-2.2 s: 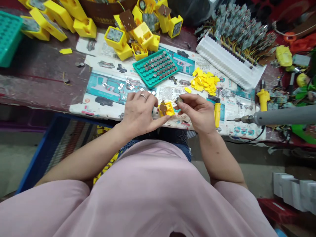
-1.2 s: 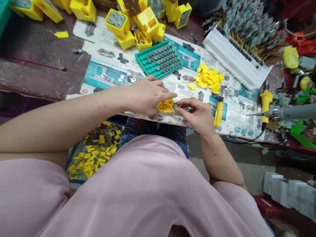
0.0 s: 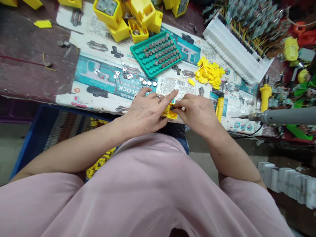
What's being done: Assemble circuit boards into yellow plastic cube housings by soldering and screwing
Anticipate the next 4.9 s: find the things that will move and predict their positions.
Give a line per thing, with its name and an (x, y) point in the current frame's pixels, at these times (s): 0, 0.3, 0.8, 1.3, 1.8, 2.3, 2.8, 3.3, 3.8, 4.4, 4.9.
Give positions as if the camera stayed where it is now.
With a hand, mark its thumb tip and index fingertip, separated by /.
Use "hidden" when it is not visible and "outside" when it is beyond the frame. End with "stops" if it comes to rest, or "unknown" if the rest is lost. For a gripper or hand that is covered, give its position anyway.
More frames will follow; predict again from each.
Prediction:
small circuit board: hidden hidden hidden (159, 119) (169, 117) (180, 116) (180, 115) (180, 116) (178, 112) (179, 106) (179, 112)
left hand: (166, 115)/(176, 90) (165, 115)/(176, 91) (165, 114)/(177, 90) (161, 124)/(163, 100) (160, 120)/(159, 122) (168, 115)/(173, 97) (164, 115)/(172, 106) (159, 113)/(169, 112) (160, 115)/(168, 114) stops
right hand: (175, 107)/(174, 108) (177, 107)/(173, 107) (178, 107)/(175, 109) (176, 107)/(175, 106) (161, 128)/(160, 124) (182, 119)/(181, 113) (183, 118)/(181, 111) (183, 116)/(183, 110) (182, 110)/(178, 106) (171, 114)/(170, 112) (180, 119)/(174, 111)

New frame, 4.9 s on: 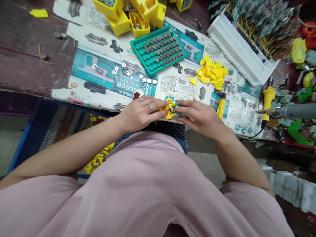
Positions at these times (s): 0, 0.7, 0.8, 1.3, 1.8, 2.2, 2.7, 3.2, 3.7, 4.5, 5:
small circuit board: (179, 112) (178, 104) (176, 105) (170, 108) (171, 107) (170, 107) (167, 109) (168, 109) (164, 109) (175, 107) (176, 110)
gray electric screwdriver: (295, 112) (295, 112) (295, 112) (295, 112) (295, 112) (295, 112) (295, 112) (295, 112) (295, 112) outside outside
left hand: (159, 115)/(166, 114) (158, 112)/(166, 113) (159, 112)/(165, 112) (158, 111)/(166, 112) (168, 126)/(166, 112) (164, 118)/(165, 104) (160, 117)/(166, 109) (164, 117)/(163, 113) (158, 115)/(164, 109) (168, 112)/(173, 108) (170, 115)/(173, 109)
right hand: (179, 120)/(174, 111) (178, 112)/(177, 108) (180, 109)/(179, 95) (172, 105)/(167, 103) (174, 114)/(168, 102) (173, 117)/(172, 110) (168, 117)/(168, 110) (170, 118)/(166, 112) (202, 119)/(196, 111) (271, 114)/(246, 104) (301, 63)/(290, 35)

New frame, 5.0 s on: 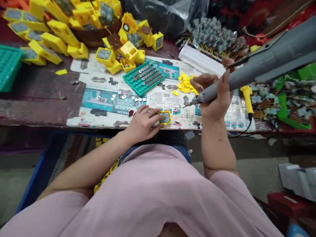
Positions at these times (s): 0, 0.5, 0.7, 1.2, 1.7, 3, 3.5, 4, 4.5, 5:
yellow plastic cube housing: (165, 118) (164, 117) (165, 116) (165, 117) (165, 116) (166, 117) (164, 116) (162, 113) (160, 115) (158, 114)
small circuit board: (165, 118) (164, 117) (165, 116) (165, 117) (165, 115) (166, 117) (164, 116) (162, 116) (160, 115) (158, 114)
gray electric screwdriver: (254, 70) (201, 50) (195, 56) (195, 86) (200, 89) hidden (244, 96) (261, 108) stops
left hand: (161, 123)/(163, 118) (161, 122)/(162, 117) (165, 122)/(163, 117) (167, 112)/(165, 112) (164, 124)/(166, 118) (161, 122)/(166, 119) (161, 123)/(167, 106) (154, 108)/(172, 113) (152, 111)/(165, 113) (160, 124)/(158, 101)
right hand: (227, 69)/(219, 53) (174, 58)/(174, 56) (175, 57)/(179, 51) (202, 77)/(194, 48) (194, 80)/(189, 55) unknown

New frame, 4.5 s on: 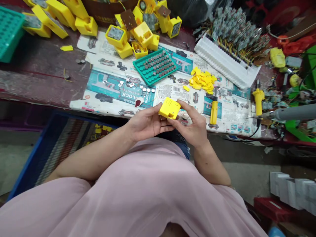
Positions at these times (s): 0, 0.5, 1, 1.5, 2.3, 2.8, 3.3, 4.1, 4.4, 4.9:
yellow plastic cube housing: (169, 109) (168, 107) (170, 112) (163, 97) (164, 101) (159, 94) (159, 95) (168, 107) (169, 107) (169, 111)
left hand: (161, 104)/(175, 108) (169, 118)/(171, 93) (168, 116)/(174, 95) (156, 91)/(166, 95) (159, 96)/(168, 100) (150, 88)/(166, 91) (148, 86)/(166, 91) (168, 115)/(173, 89) (168, 115)/(171, 88) (167, 118)/(171, 93)
right hand: (170, 119)/(174, 102) (174, 118)/(177, 96) (171, 112)/(170, 100) (178, 110)/(179, 96) (166, 111)/(172, 96) (167, 114)/(162, 106) (161, 115)/(157, 101) (169, 110)/(170, 95) (171, 108)/(170, 97) (172, 106)/(171, 102)

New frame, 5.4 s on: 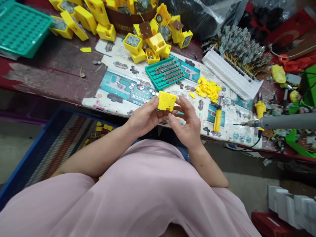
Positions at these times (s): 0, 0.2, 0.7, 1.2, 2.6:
yellow plastic cube housing: (167, 102) (167, 104) (160, 106) hidden hidden
yellow plastic cube housing: (133, 43) (133, 43) (133, 43) (133, 43) (165, 97)
left hand: (162, 96)/(170, 98) (161, 99)/(170, 100) (153, 105)/(164, 97) (110, 123)/(114, 126) (161, 91)/(167, 88)
right hand: (170, 117)/(177, 98) (168, 114)/(173, 97) (162, 120)/(171, 99) (167, 118)/(171, 104) (175, 117)/(172, 111)

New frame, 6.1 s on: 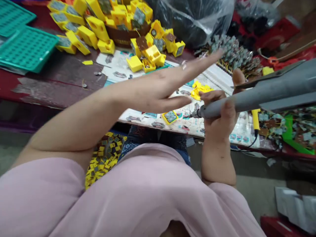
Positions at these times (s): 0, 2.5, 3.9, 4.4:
gray electric screwdriver: hidden (247, 106) (249, 104) (239, 102)
small circuit board: (170, 117) (170, 117) (170, 117) (163, 108)
left hand: (197, 107)/(204, 98) (171, 109)/(174, 106) (174, 123)/(173, 119) (173, 111)/(166, 112)

